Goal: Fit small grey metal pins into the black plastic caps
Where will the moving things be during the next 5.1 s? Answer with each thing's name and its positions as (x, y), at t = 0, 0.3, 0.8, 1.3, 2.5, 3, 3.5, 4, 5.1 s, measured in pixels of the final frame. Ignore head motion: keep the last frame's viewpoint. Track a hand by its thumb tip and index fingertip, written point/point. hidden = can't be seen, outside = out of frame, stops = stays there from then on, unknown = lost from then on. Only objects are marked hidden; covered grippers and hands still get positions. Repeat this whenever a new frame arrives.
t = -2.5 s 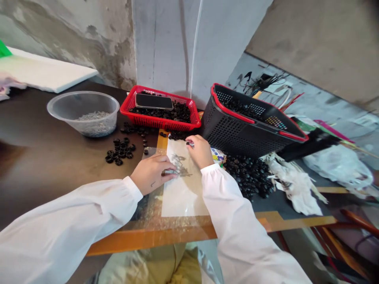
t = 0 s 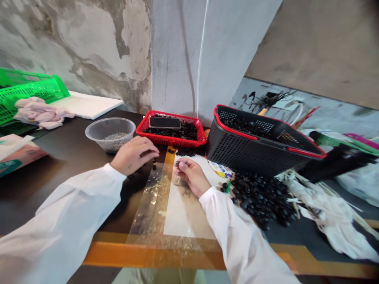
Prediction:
black plastic cap: (177, 164) (181, 160) (175, 164) (172, 166) (169, 165) (170, 167) (169, 164) (168, 168) (169, 168)
black plastic ring: hidden (138, 156) (165, 160) (169, 166) hidden hidden hidden hidden hidden
left hand: (158, 158)/(158, 152) (146, 161)/(146, 158) (165, 161)/(167, 158) (169, 167)/(171, 162) (169, 169)/(170, 160) (169, 171)/(170, 163) (168, 167)/(168, 159) (167, 169)/(169, 162) (164, 167)/(171, 163)
right hand: (179, 164)/(178, 163) (185, 158)/(182, 160) (172, 167)/(176, 164) (172, 166)/(176, 164) (169, 168)/(174, 165) (170, 168)/(173, 167) (173, 166)/(172, 162) (171, 170)/(171, 163) (170, 170)/(168, 162)

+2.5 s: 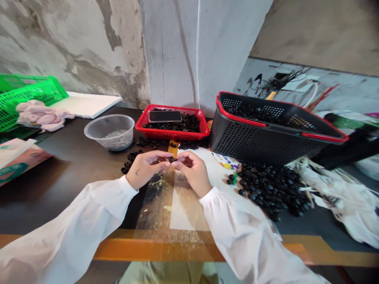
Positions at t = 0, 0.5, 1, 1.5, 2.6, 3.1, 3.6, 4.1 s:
black plastic cap: (171, 159) (172, 162) (171, 158) (170, 162) (171, 163) (172, 165) stops
left hand: (171, 164)/(172, 155) (171, 165)/(172, 158) (171, 162)/(170, 153) (169, 164)/(171, 157) (166, 162)/(172, 157) (172, 168)/(171, 162) stops

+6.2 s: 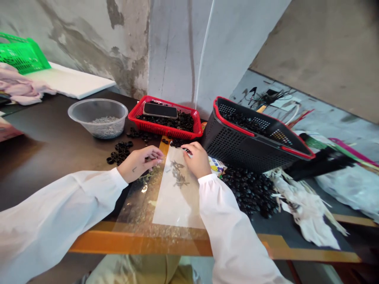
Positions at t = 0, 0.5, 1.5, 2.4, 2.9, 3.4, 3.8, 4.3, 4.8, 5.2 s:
black plastic cap: (188, 151) (166, 159) (170, 153) (163, 156) (163, 158) (163, 158) (164, 156) (171, 150) (163, 156) (162, 156)
left hand: (163, 160)/(163, 157) (161, 159)/(162, 152) (157, 151)/(158, 153) (162, 156)/(164, 152) (162, 155)/(165, 152) (161, 155)/(165, 153) (161, 159)/(166, 153) (144, 137)/(147, 137) (159, 155)/(163, 149) (159, 156)/(160, 155)
right hand: (184, 151)/(180, 147) (165, 159)/(163, 158) (170, 153)/(169, 148) (165, 157)/(166, 148) (164, 160)/(167, 149) (164, 157)/(167, 150) (165, 157)/(168, 154) (174, 151)/(174, 149) (164, 157)/(165, 153) (163, 158)/(165, 153)

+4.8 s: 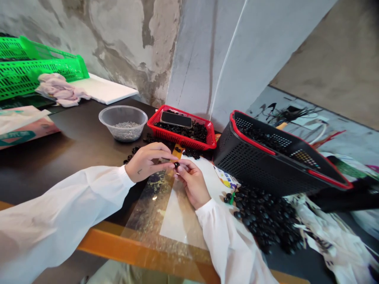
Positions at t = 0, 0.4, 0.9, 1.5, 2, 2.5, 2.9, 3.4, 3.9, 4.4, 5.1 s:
black plastic cap: (176, 165) (176, 165) (180, 161) (185, 158) (179, 163) (177, 165) (176, 167) (188, 160) (184, 161) (179, 164) (176, 165)
left hand: (173, 164)/(177, 158) (173, 164)/(173, 163) (169, 152)/(169, 150) (174, 161)/(174, 160) (172, 161)/(176, 160) (174, 164)/(176, 160) (172, 167)/(179, 165) (164, 158)/(164, 154) (161, 157)/(165, 159) (171, 162)/(173, 157) (174, 167)/(175, 160)
right hand: (178, 167)/(179, 162) (176, 167)/(178, 162) (181, 166)/(175, 160) (185, 161)/(183, 158) (177, 163)/(179, 162) (177, 164)/(176, 164) (176, 164)/(175, 165) (192, 156)/(187, 159) (186, 159)/(185, 158) (175, 167)/(179, 163) (176, 166)/(178, 163)

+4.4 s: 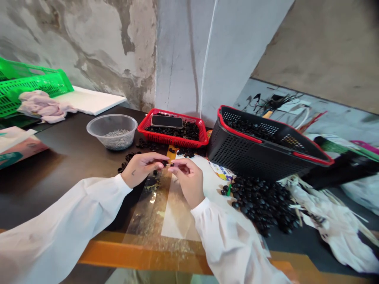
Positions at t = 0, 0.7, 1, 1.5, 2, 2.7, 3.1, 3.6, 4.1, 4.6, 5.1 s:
black plastic cap: (172, 164) (169, 166) (169, 165) (169, 164) (169, 165) (168, 165) (167, 165) (168, 167) (169, 170) (168, 172) (236, 178)
left hand: (165, 163)/(167, 158) (168, 168)/(168, 162) (166, 166)/(167, 161) (168, 166)/(167, 161) (168, 167)/(167, 162) (166, 166)/(169, 160) (166, 166)/(168, 160) (166, 167)/(169, 161) (163, 170)/(165, 167) (166, 172)/(166, 170) (153, 149)/(158, 147)
right hand: (168, 168)/(172, 163) (169, 167)/(171, 164) (169, 166)/(171, 164) (170, 167)/(171, 163) (170, 166)/(169, 162) (169, 167)/(173, 165) (169, 166)/(172, 168) (170, 169)/(165, 162) (169, 173)/(167, 165) (169, 173)/(165, 168) (237, 179)/(229, 173)

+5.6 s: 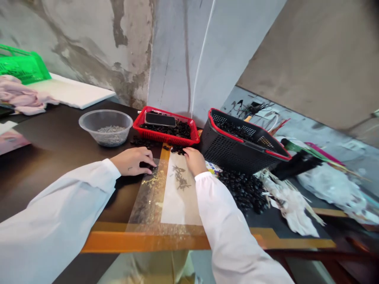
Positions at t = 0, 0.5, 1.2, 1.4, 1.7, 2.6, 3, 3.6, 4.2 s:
black plastic cap: hidden (186, 154) (178, 155) (176, 157) (171, 155) (167, 158) (167, 159) (167, 161) (165, 161)
left hand: (152, 171)/(157, 167) (155, 164)/(161, 162) (163, 166)/(168, 164) (173, 176)/(170, 172) (171, 169)/(170, 170) (168, 160)/(164, 152) (167, 161)/(162, 149) (166, 161)/(162, 148) (163, 162)/(164, 147)
right hand: (186, 154)/(181, 149) (187, 157)/(183, 151) (178, 157)/(174, 155) (175, 159)/(171, 156) (171, 158)/(171, 155) (167, 158)/(168, 155) (167, 159)/(168, 157) (166, 161)/(169, 159) (166, 164)/(165, 160)

